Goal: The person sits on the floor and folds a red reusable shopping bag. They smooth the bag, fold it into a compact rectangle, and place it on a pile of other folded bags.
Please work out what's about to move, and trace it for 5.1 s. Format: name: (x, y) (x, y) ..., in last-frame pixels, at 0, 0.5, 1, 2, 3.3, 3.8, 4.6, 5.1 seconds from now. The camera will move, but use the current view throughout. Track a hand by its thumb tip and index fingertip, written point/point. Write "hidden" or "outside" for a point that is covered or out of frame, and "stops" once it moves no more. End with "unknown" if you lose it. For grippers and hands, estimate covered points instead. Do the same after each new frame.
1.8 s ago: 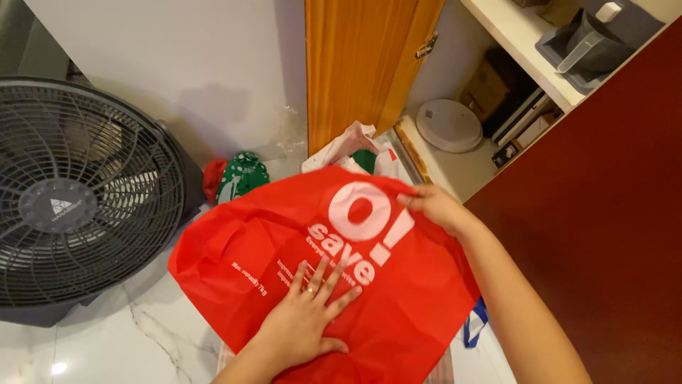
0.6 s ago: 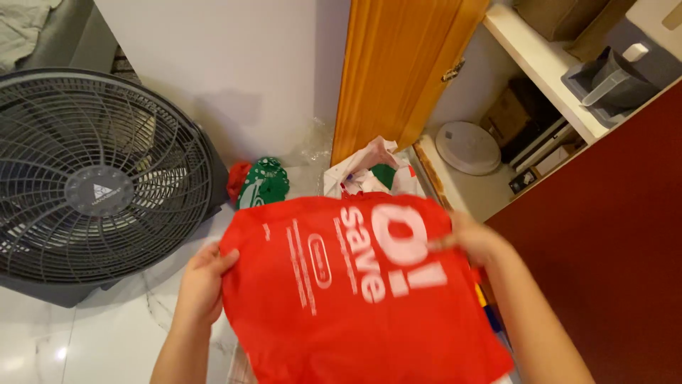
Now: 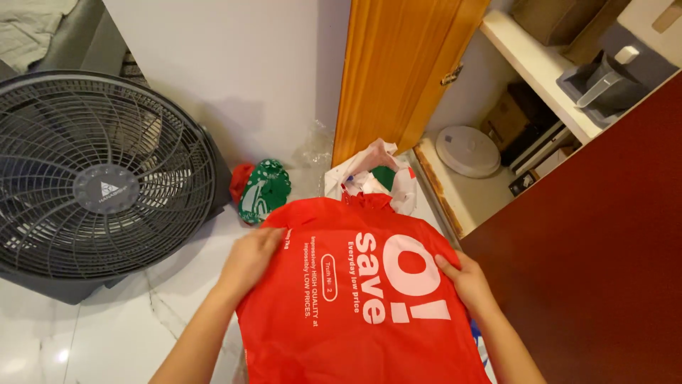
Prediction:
red O!save shopping bag: (354, 293) (353, 297) (356, 298) (356, 312) (371, 230) (380, 290) (371, 304) (375, 301)
left hand: (282, 234)/(281, 227) (287, 223)/(283, 222) (278, 210)/(277, 214) (258, 326)/(259, 309) (268, 247)/(279, 216) (248, 291)/(263, 296) (368, 292)/(362, 249) (353, 275)/(347, 238)
right hand: (438, 256)/(433, 253) (440, 262)/(435, 255) (445, 254)/(433, 257) (463, 276)/(468, 274) (460, 261)/(456, 244) (474, 320)/(467, 312) (465, 331)/(464, 331) (411, 320)/(431, 291)

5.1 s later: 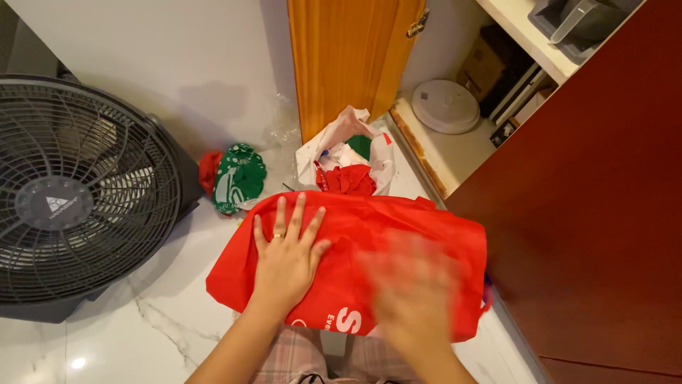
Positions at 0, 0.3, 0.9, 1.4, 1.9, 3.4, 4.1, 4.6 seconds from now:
red O!save shopping bag: (347, 265) (329, 254) (321, 211) (306, 278) (313, 273) (324, 248) (314, 243) (323, 248)
left hand: (324, 242)/(313, 205) (275, 220)/(256, 205) (219, 229)/(226, 197) (230, 347)/(228, 332) (243, 301)/(251, 281) (285, 311)/(302, 284) (397, 288)/(395, 226) (392, 318)/(402, 256)
right hand: (385, 278)/(399, 247) (354, 235)/(370, 204) (432, 189)/(424, 170) (427, 222)/(414, 224) (391, 315)/(348, 283) (434, 281)/(420, 262) (380, 238)/(390, 207) (438, 178)/(427, 176)

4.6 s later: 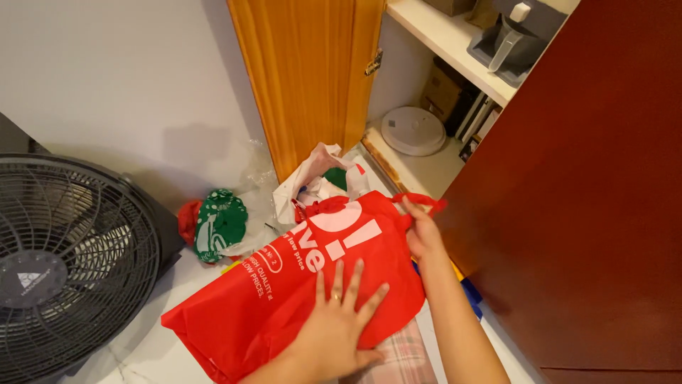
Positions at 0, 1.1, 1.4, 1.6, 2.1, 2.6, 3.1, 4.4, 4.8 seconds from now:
red O!save shopping bag: (304, 286) (315, 300) (316, 294) (301, 288) (284, 279) (283, 274) (292, 285) (319, 295) (309, 301)
left hand: (378, 351)/(380, 284) (313, 302)/(338, 258) (351, 355)/(380, 301) (336, 328)/(362, 282) (263, 349)/(284, 321) (269, 363)/(279, 322) (265, 332)/(247, 312) outside/(269, 383) (213, 363)/(219, 326)
right hand: (410, 198)/(400, 198) (330, 282)/(331, 258) (356, 361)/(334, 326) (383, 351)/(353, 314) (395, 289)/(376, 266) (384, 260)/(384, 236) (347, 240)/(348, 219) (353, 261)/(348, 238) (317, 316)/(306, 265)

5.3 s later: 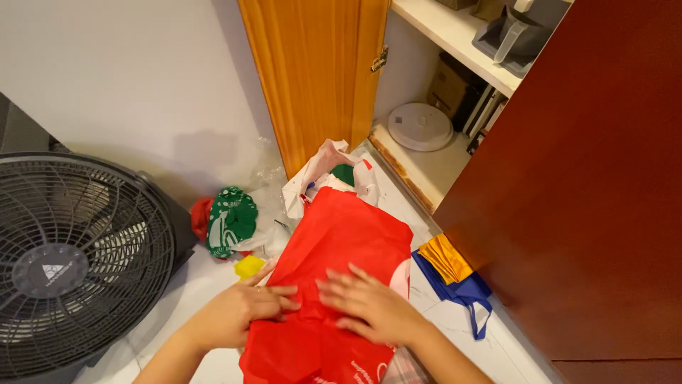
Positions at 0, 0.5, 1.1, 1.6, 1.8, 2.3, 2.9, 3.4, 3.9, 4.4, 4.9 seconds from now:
red O!save shopping bag: (328, 288) (348, 271) (343, 269) (339, 287) (341, 290) (344, 290) (353, 273) (358, 266) (363, 265) (355, 281) (355, 275)
left hand: (267, 329)/(281, 316) (301, 260)/(291, 261) (283, 287)/(286, 271) (270, 357)/(272, 347) (288, 322)/(268, 324) (286, 349)/(310, 314) (292, 306)/(302, 279) (312, 254)/(303, 260) (388, 278)/(380, 222) (360, 276)/(347, 249) (338, 270)/(338, 234)
right hand: (339, 330)/(323, 295) (378, 333)/(396, 308) (388, 284)/(387, 275) (370, 368)/(370, 353) (386, 356)/(402, 342) (371, 375)/(341, 342) (413, 305)/(407, 302) (415, 249)/(422, 259) (416, 257)/(429, 246) (422, 253)/(420, 266) (403, 258)/(405, 274)

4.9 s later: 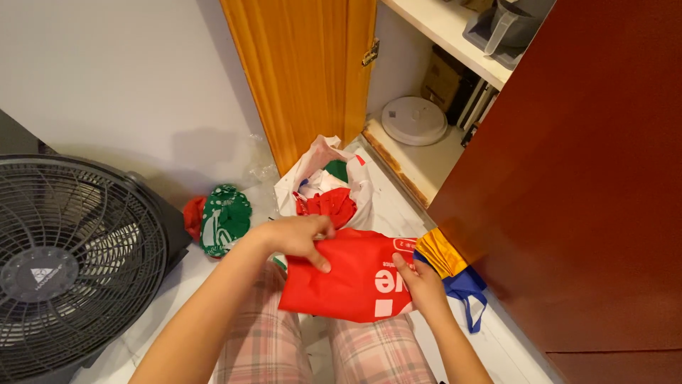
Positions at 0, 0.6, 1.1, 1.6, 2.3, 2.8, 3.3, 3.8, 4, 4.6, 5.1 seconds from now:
red O!save shopping bag: (347, 275) (336, 187) (338, 198) (323, 231) (299, 213) (366, 271) (380, 293) (344, 257) (284, 194) (299, 230) (309, 204)
left hand: (329, 271)/(330, 234) (320, 219)/(321, 184) (321, 234)/(302, 181) (307, 207)/(304, 190) (269, 191)/(263, 173) (324, 268)/(339, 275) (348, 315)/(377, 305) (314, 271)/(325, 248) (272, 232)/(277, 218) (283, 227)/(279, 208) (306, 215)/(292, 194)
right hand: (396, 256)/(398, 272) (397, 201)/(394, 182) (339, 226)/(348, 190) (339, 238)/(347, 192) (323, 258)/(320, 228) (389, 268)/(374, 239) (424, 327)/(386, 312) (418, 332)/(419, 298) outside (345, 320)/(350, 311) (318, 239)/(324, 212)

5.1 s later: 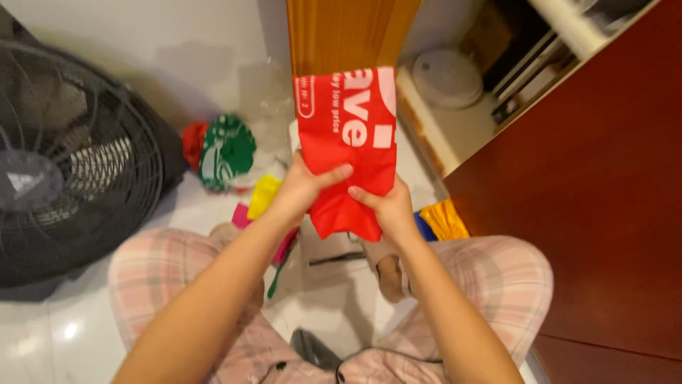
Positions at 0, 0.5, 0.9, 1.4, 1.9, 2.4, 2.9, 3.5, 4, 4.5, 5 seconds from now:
red O!save shopping bag: (346, 149) (324, 150) (347, 179) (350, 187) (331, 148) (327, 128) (268, 104) (230, 110) (214, 114) (215, 116) (228, 208)
left hand: (344, 160)/(329, 135) (317, 165)/(314, 143) (340, 165)/(318, 157) (329, 159)/(329, 167) (337, 170)/(315, 142) (304, 127)/(308, 122) (238, 99)/(240, 93) (178, 88)/(188, 79) (155, 91)/(156, 81) (154, 78)/(161, 73) (209, 207)/(204, 209)
right hand: (351, 188)/(359, 161) (350, 167)/(349, 149) (353, 176)/(355, 159) (359, 176)/(366, 153) (332, 189)/(347, 168) (336, 200)/(342, 178) (375, 190)/(378, 173) (354, 217)/(350, 207) (339, 207)/(333, 198) (318, 189)/(312, 181) (290, 267)/(288, 258)

